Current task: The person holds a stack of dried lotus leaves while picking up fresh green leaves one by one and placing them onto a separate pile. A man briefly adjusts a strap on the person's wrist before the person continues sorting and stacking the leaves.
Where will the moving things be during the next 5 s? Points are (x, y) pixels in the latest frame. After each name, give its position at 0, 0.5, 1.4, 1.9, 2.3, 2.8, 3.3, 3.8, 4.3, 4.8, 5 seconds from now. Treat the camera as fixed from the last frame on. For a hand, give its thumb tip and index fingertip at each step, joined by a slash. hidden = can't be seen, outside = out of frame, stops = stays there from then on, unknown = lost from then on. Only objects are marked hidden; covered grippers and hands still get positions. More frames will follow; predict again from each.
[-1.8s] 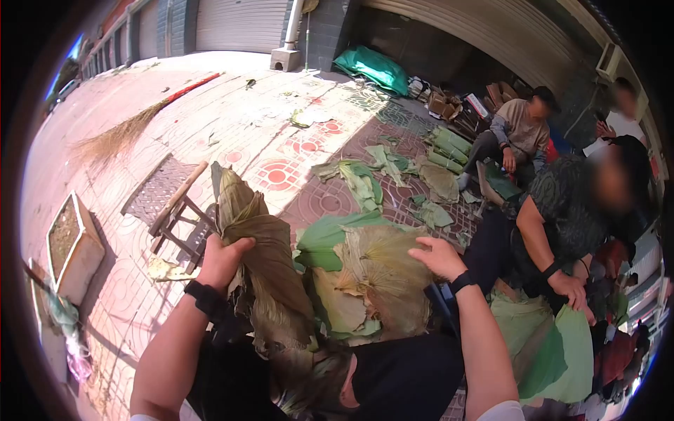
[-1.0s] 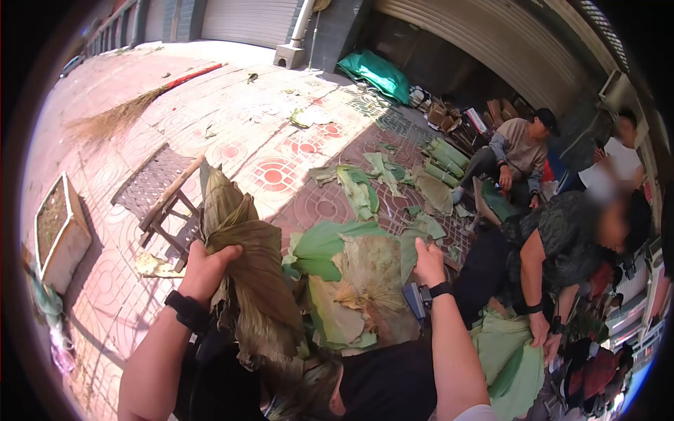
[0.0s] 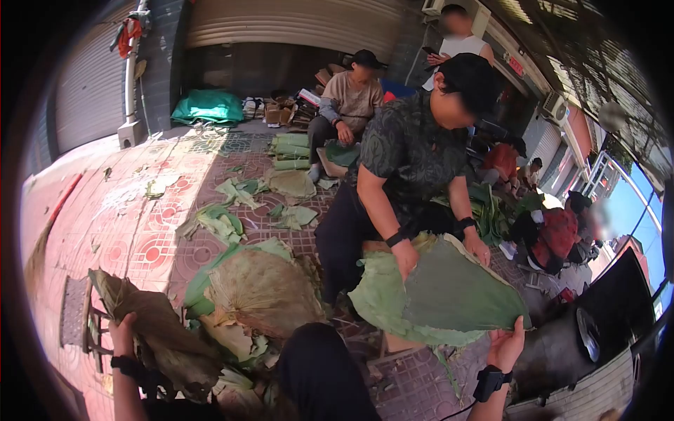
bundle of dried brown lotus leaves: (158, 332) (155, 336) (143, 329) (131, 327) (112, 327) (100, 334) (108, 332) (110, 333) (111, 339) (135, 327) (150, 319)
gray-green folded lotus leaf: (458, 293) (462, 303) (420, 268) hidden hidden hidden hidden hidden hidden hidden hidden
large light green lotus leaf: (205, 282) (205, 282) (205, 282) (205, 282) (205, 282) (205, 282) (205, 282) (200, 282) (158, 293) (225, 227) (249, 267)
dark green torn lotus leaf piece: hidden hidden hidden hidden hidden hidden hidden hidden hidden (260, 256) (275, 287)
left hand: (131, 316)/(129, 309) (126, 316)/(125, 309) (127, 318)/(127, 316) (123, 319)/(124, 312) (103, 320)/(105, 319) (95, 328)/(98, 326) (100, 327)/(102, 324) (101, 329)/(102, 327) (102, 333)/(103, 331) (122, 317)/(123, 315) (133, 307)/(133, 305)
right hand: (521, 316)/(515, 310) (513, 315)/(512, 310) (322, 258)/(317, 247) (220, 288)/(220, 270) (185, 316)/(180, 295) (188, 315)/(187, 297) (192, 320)/(186, 296) (188, 314)/(188, 301) (159, 274)/(165, 268) (312, 222)/(303, 219) (304, 266)/(307, 264)

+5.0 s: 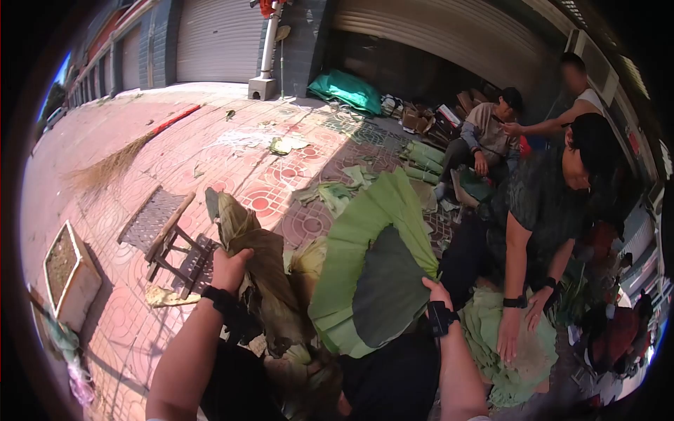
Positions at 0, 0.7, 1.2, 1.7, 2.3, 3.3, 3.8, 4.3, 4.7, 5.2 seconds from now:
bundle of dried brown lotus leaves: (260, 268) (261, 268) (254, 259) (258, 252) (266, 268) (248, 260) (241, 255) (238, 255) (242, 262) (244, 265)
large light green lotus leaf: (369, 258) (344, 293) (315, 277) (315, 277) (352, 294) (519, 345) (527, 351) (521, 349) (526, 347) (561, 336)
dark green torn lotus leaf piece: (388, 286) (369, 308) (350, 267) (269, 238) (277, 290) hidden hidden hidden hidden hidden
left hand: (248, 250)/(246, 248) (252, 250)/(246, 248) (253, 255)/(255, 247) (265, 257)/(265, 244) (245, 250)/(237, 243) (227, 245)/(222, 236) (223, 244)/(220, 234) (220, 246)/(220, 237) stops
right hand: (425, 279)/(426, 277) (389, 311)/(407, 288) (372, 250)/(368, 241) (286, 240)/(279, 239) (406, 297)/(418, 305) (565, 326)/(565, 330) (558, 326)/(559, 328) (557, 326)/(556, 329) (558, 325)/(558, 329) (572, 315)/(601, 309)

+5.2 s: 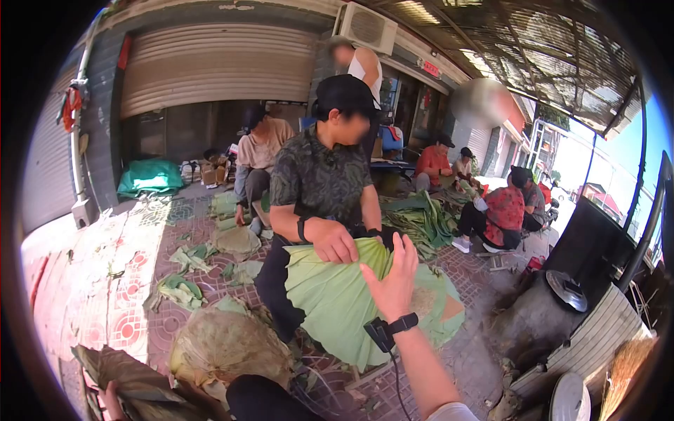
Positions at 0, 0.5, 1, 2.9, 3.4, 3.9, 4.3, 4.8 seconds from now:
bundle of dried brown lotus leaves: (135, 387) (126, 391) (118, 390) hidden hidden hidden (128, 388) (126, 387)
tan withered lotus leaf: (230, 349) (230, 349) (214, 341) hidden hidden hidden hidden hidden
right hand: (369, 264)/(398, 236) (199, 330)/(199, 318) (210, 370)/(205, 342) unknown

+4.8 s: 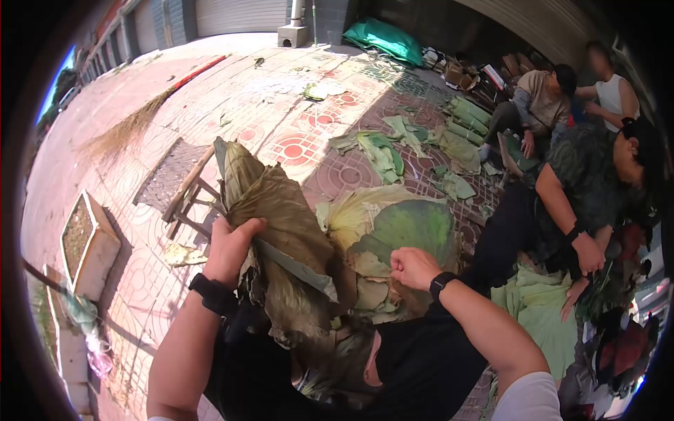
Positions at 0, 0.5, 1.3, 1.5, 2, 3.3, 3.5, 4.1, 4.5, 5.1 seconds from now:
bundle of dried brown lotus leaves: (280, 240) (273, 242) (253, 242) (259, 243) (280, 241) (289, 247) (283, 243) (253, 238) (239, 233) (275, 230)
dark green torn lotus leaf piece: (297, 268) (292, 268) (272, 268) (278, 268) (293, 265) (299, 265) (299, 264) (267, 265) (254, 261) (296, 271)
small mottled green lotus leaf: (405, 232) (397, 251) (391, 251) (394, 255) (397, 249) (546, 280) (552, 328) stops
tan withered lotus leaf: hidden hidden hidden hidden hidden (410, 249) (410, 249) (410, 249) (406, 241) (479, 200)
left hand: (261, 219)/(260, 212) (255, 220)/(256, 214) (232, 224)/(230, 218) (238, 221)/(234, 215) (261, 219)/(250, 212) (260, 220)/(252, 212) (257, 219)/(255, 211) (229, 218)/(227, 210) (219, 220)/(217, 211) (266, 219)/(268, 210)
right hand: (398, 273)/(399, 266) (400, 305)/(377, 295) (378, 324)/(364, 321) (377, 323)/(378, 321) (428, 276)/(433, 280) (594, 304)/(591, 299) (570, 307)/(564, 305) (405, 273)/(416, 241) (385, 272)/(400, 239) (503, 216)/(497, 214)

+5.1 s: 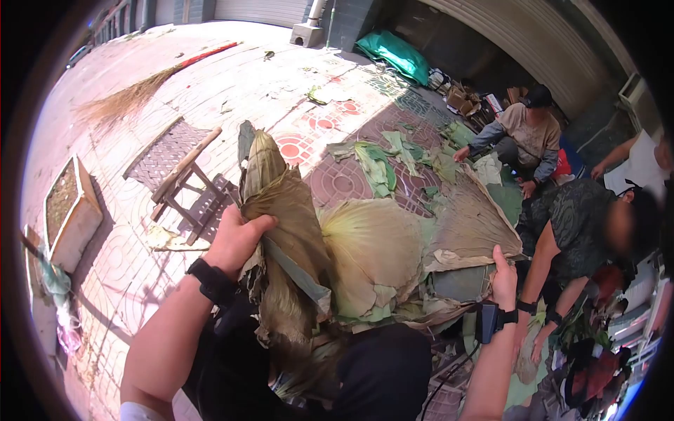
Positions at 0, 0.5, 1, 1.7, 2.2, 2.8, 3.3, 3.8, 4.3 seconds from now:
bundle of dried brown lotus leaves: (282, 232) (294, 198) (297, 194) (264, 220) (211, 223) (263, 235) (303, 254) (298, 228) (237, 227)
tan withered lotus leaf: (471, 226) (320, 178) (326, 194) (287, 222) (224, 230) (279, 236) (310, 251) hidden hidden
green lotus leaf with olive-brown underside: (369, 247) (369, 247) (369, 247) (369, 247) (366, 235) (463, 235) (470, 268) (311, 185) (240, 200)
left hand: (276, 219)/(277, 210) (310, 210)/(325, 199) (279, 259)/(306, 194) (248, 214)/(251, 203) (192, 225)/(192, 211) (242, 230)/(245, 215) (286, 240)/(287, 223) (286, 216)/(297, 205) (206, 211)/(203, 200)
right hand: (496, 245)/(489, 242) (302, 254)/(347, 190) (269, 266)/(331, 183) (334, 212)/(329, 181) (336, 255)/(348, 231) (504, 286)/(490, 270) (495, 281)/(487, 269) (306, 266)/(315, 197) (323, 233)/(342, 200)

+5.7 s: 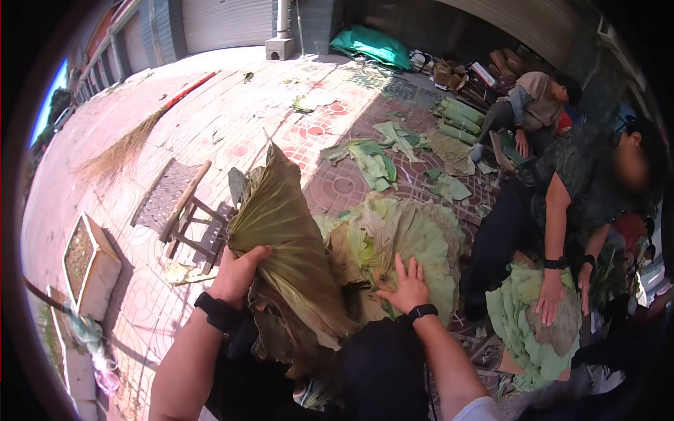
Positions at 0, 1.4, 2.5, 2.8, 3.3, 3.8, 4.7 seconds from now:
bundle of dried brown lotus leaves: (282, 258) (285, 225) (306, 254) (307, 252) (306, 255) (309, 249) (305, 246)
pale olive wilted lotus leaf: (395, 253) (292, 207) (327, 241) (325, 242) (330, 245) (334, 240) (323, 236)
large fresh green lotus leaf: hidden (416, 268) (451, 249) (483, 257) (500, 293) (502, 322) (497, 315)
left hand: (270, 248)/(264, 229) (268, 241)/(273, 221) (262, 233)/(260, 223) (263, 235)/(263, 224) (260, 233)/(259, 224) (271, 233)/(262, 217) (263, 229)/(252, 216)
right hand: (381, 295)/(401, 254) (264, 269)/(279, 219) (467, 259)/(464, 250) (547, 296)/(532, 288) (565, 336)/(552, 328) (560, 374)/(549, 367) (550, 367)/(538, 361)

